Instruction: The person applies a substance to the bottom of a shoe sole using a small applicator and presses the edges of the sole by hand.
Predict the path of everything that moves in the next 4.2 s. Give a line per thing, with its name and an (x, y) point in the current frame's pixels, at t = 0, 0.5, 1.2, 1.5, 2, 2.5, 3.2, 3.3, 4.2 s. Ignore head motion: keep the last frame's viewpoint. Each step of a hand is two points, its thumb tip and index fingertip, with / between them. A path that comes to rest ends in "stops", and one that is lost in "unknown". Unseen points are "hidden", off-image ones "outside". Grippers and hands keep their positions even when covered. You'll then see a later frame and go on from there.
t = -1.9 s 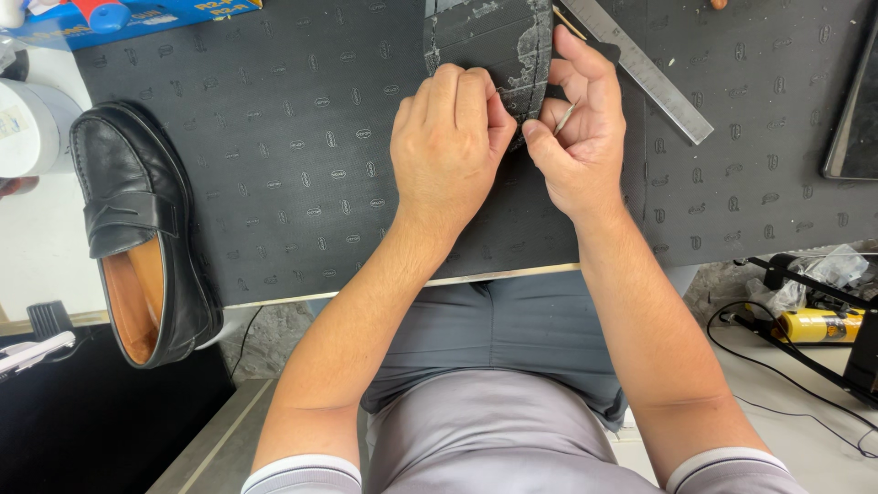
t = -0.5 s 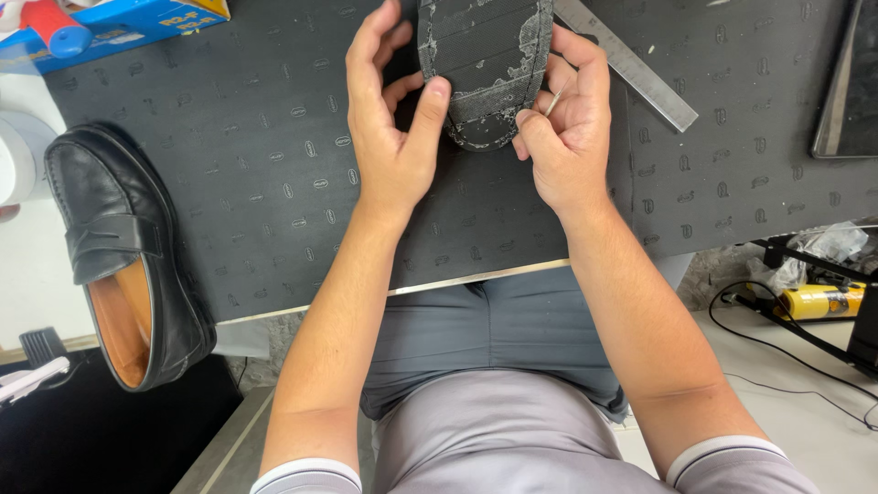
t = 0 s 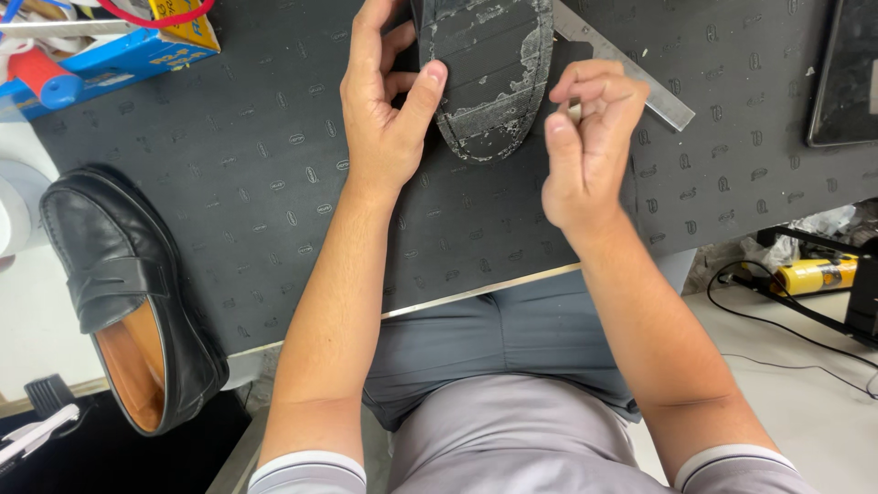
small white-handled blade tool: (575, 108) (553, 102) (524, 113) (555, 128) (532, 137) (507, 147) (468, 145) hidden hidden
left hand: (440, 65)/outside (453, 70)/(418, 8) (453, 69)/outside (455, 65)/outside (459, 66)/(424, 6) (471, 74)/(436, 15) (467, 72)/(426, 14) (467, 72)/(427, 18) (461, 71)/(421, 14)
right hand: (551, 113)/(576, 94) (536, 96)/(536, 88) (531, 98)/(538, 88) (538, 105)/(548, 96) (544, 85)/(546, 92) (479, 133)/(487, 116) (463, 126)/(469, 123) (468, 135)/(473, 134) (458, 120)/(461, 117)

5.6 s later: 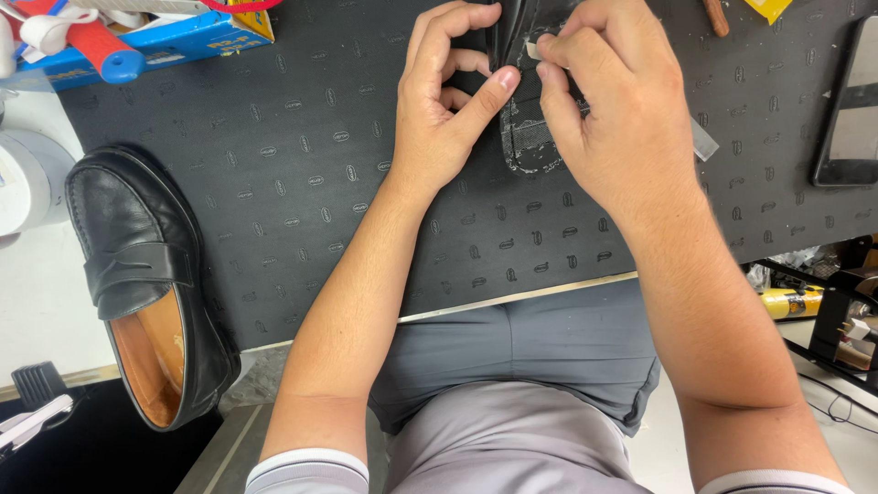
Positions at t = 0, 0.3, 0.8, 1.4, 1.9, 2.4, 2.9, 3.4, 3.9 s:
small white-handled blade tool: (538, 52) (549, 58) (542, 62) (545, 60) (576, 73) (546, 54) (534, 45) hidden hidden
right hand: (554, 70)/(552, 63) (552, 71)/(547, 50) (545, 62)/(536, 47) (546, 63)/(533, 52) (557, 59)/(556, 45) (554, 71)/(552, 54) (558, 63)/(548, 47) (551, 65)/(535, 46) (539, 54)/(533, 48)

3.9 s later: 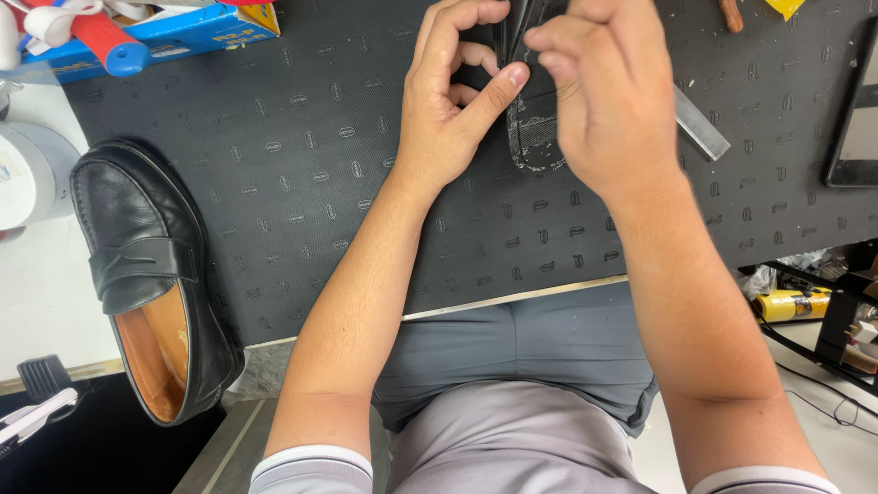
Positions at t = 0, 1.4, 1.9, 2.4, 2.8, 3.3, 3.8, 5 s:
black shoe with worn, peeling sole: (540, 82) (533, 45) (547, 79) (540, 80) (545, 79) (540, 78) (536, 119) (562, 70)
small white-handled blade tool: hidden (555, 60) (599, 73) (578, 63) (550, 28) hidden hidden (624, 79)
left hand: (526, 69)/(506, 22) (532, 106)/(519, 30) (525, 105)/(513, 30) (515, 104)/(508, 26) stops
right hand: (552, 50)/(546, 43) (571, 57)/(570, 33) (586, 76)/(593, 70) (570, 74)/(582, 58) (591, 50)/(580, 39) (576, 53)/(571, 44) (580, 45)/(566, 41) (603, 75)/(622, 73)

